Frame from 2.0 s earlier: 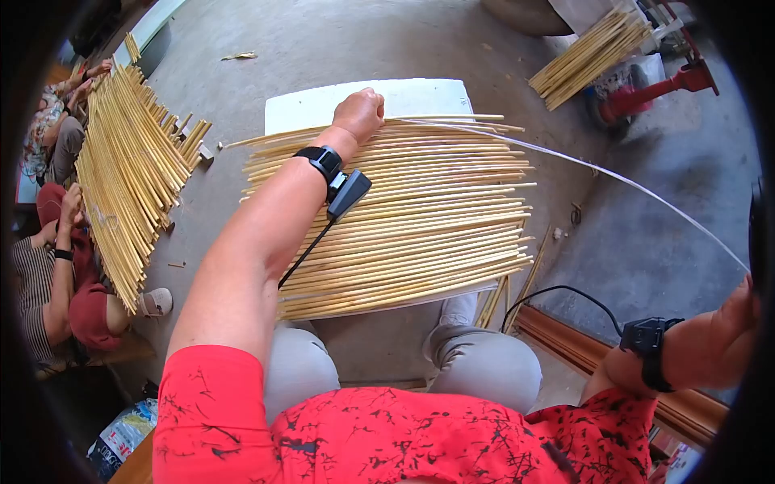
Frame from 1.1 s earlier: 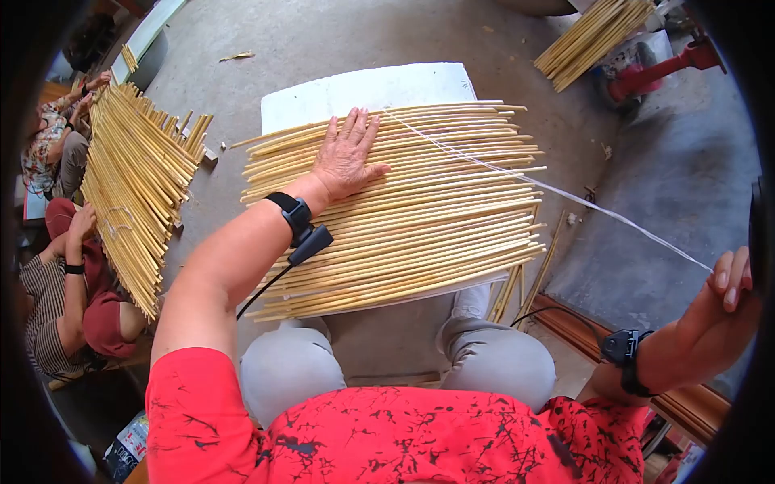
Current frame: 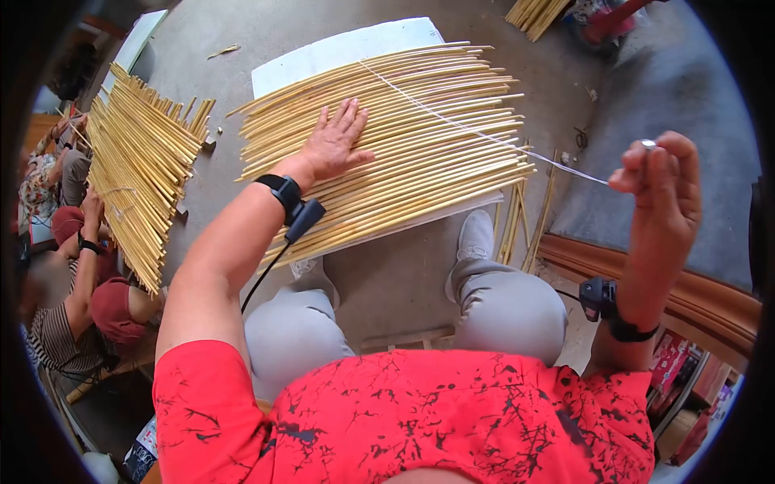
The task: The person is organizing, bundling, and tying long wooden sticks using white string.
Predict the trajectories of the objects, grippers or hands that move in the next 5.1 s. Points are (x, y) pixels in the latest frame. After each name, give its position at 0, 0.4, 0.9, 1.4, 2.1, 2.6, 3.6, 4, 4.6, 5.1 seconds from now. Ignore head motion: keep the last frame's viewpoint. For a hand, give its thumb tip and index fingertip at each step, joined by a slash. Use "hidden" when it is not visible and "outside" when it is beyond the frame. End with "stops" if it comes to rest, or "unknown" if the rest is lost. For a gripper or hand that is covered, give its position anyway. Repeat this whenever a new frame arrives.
white string: (477, 133) (485, 139) (466, 165) (468, 166) (456, 167) (417, 153) (397, 141) stops
right hand: (659, 151)/(654, 134) (655, 178)/(654, 172) (589, 198)/(585, 197) (591, 213)/(589, 208) (534, 241)/(531, 234) (482, 239)/(481, 238) (518, 255)/(517, 254) (499, 282)/(502, 283) (509, 278)/(508, 277) (514, 277)/(511, 277)

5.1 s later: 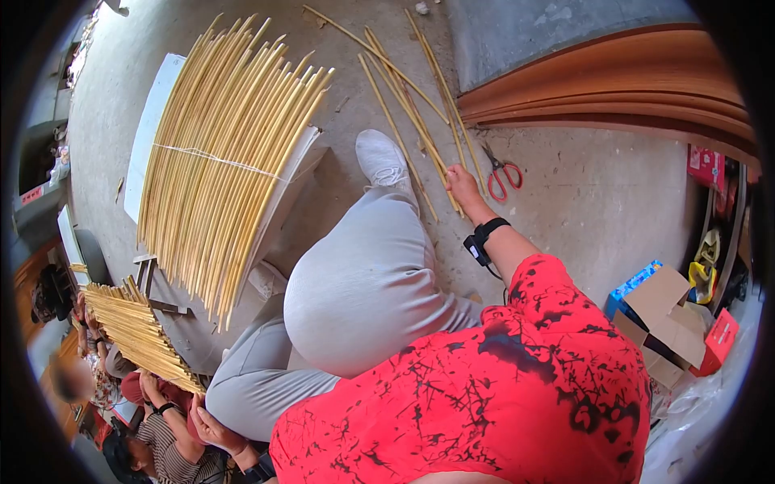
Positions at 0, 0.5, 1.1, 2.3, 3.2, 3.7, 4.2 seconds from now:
long wooden stick: (417, 115) (419, 60) (412, 102) (168, 345) (138, 160) (150, 161) (152, 168)
left hand: (197, 406)/(195, 392) (197, 391)/(190, 373) (200, 401)/(193, 385) (172, 390)/(149, 391) (123, 252)/(123, 250) (132, 243)/(132, 241) (129, 248)/(127, 240)
right hand: (446, 168)/(445, 169) (452, 139)/(440, 151) (441, 175)/(430, 185) (228, 391)/(247, 383) (137, 89)/(139, 88) (162, 78)/(163, 75) (167, 79)/(167, 76)

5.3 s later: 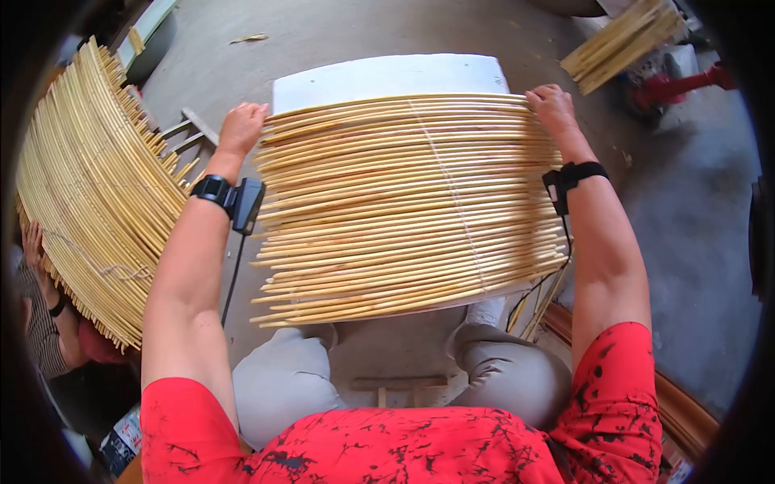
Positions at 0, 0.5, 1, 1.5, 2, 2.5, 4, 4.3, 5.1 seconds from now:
long wooden stick: (400, 97) (400, 95) (398, 93) (398, 92) (401, 95) (415, 93) (404, 95) (408, 94) (418, 95)
left hand: (264, 103)/(262, 109) (268, 106)/(264, 112) (329, 108)/(329, 83) (394, 122)/(383, 89) (400, 115)/(384, 89) (404, 113)/(387, 93) unknown
right hand: (528, 91)/(530, 90) (528, 94)/(530, 91) (527, 93)/(529, 89) (531, 89)/(531, 87) (535, 84)/(538, 78) (560, 95)/(564, 86) (482, 92)/(473, 85) stops

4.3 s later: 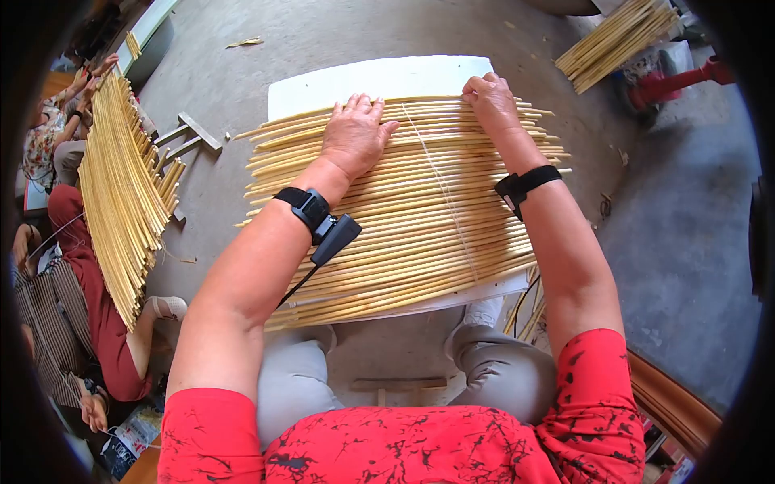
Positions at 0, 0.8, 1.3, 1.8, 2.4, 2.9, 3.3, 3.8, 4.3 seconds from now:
long wooden stick: (400, 98) (409, 99) (403, 95) (415, 115) (417, 137) (451, 76) (411, 95) (406, 98) (389, 85)
left hand: (397, 121)/(381, 95) (399, 123)/(384, 95) (375, 103)/(376, 85) (363, 124)/(362, 133) (376, 157)/(377, 144) (261, 93)/(208, 76) (243, 87)/(275, 102) (256, 90)/(281, 96) (250, 92)/(248, 95)
right hand: (466, 90)/(467, 89) (472, 89)/(468, 88) (487, 85)/(487, 82) (561, 93)/(552, 79) (591, 103)/(578, 106) (609, 115)/(599, 112) (600, 111)/(586, 100) (595, 106)/(583, 104) (534, 83)/(529, 81)

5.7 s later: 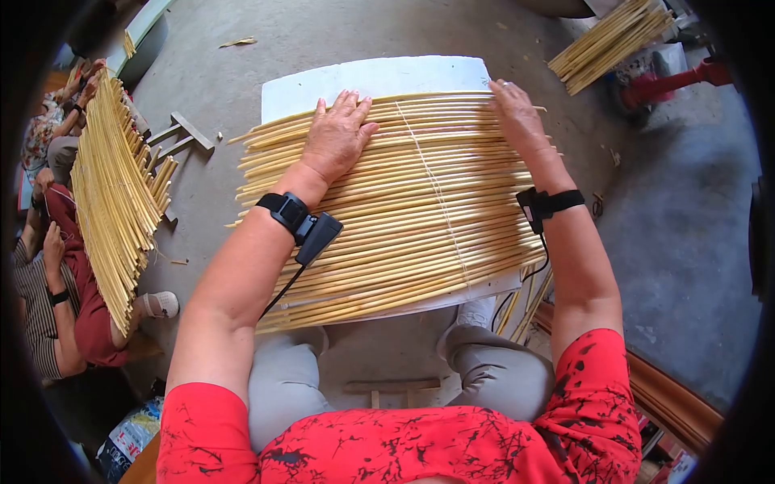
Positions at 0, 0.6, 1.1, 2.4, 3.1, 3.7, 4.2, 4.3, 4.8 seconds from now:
long wooden stick: (394, 96) (389, 100) (388, 101) (399, 98) (401, 96) (401, 96) (407, 93) stops
left hand: (374, 122)/(367, 94) (373, 122)/(367, 98) (373, 122)/(368, 99) (389, 96)/(389, 92) (394, 92)/(394, 92) (396, 89)/(396, 91) (401, 91)/(399, 89) stops
right hand: (494, 97)/(494, 79) (482, 111)/(484, 93) (435, 122)/(438, 91) (436, 117)/(440, 91) (537, 183)/(534, 158) (518, 211)/(513, 191) (519, 212)/(518, 194) (519, 214)/(519, 197) (519, 215)/(520, 201)

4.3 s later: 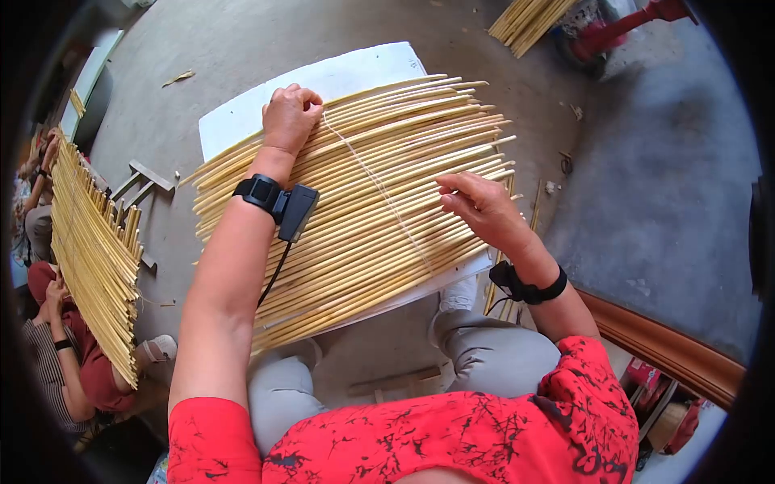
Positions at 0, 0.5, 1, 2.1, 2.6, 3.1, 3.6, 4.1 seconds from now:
right hand: (445, 195)/(443, 179) (445, 196)/(445, 182) (444, 197)/(442, 181) (438, 197)/(431, 180) stops

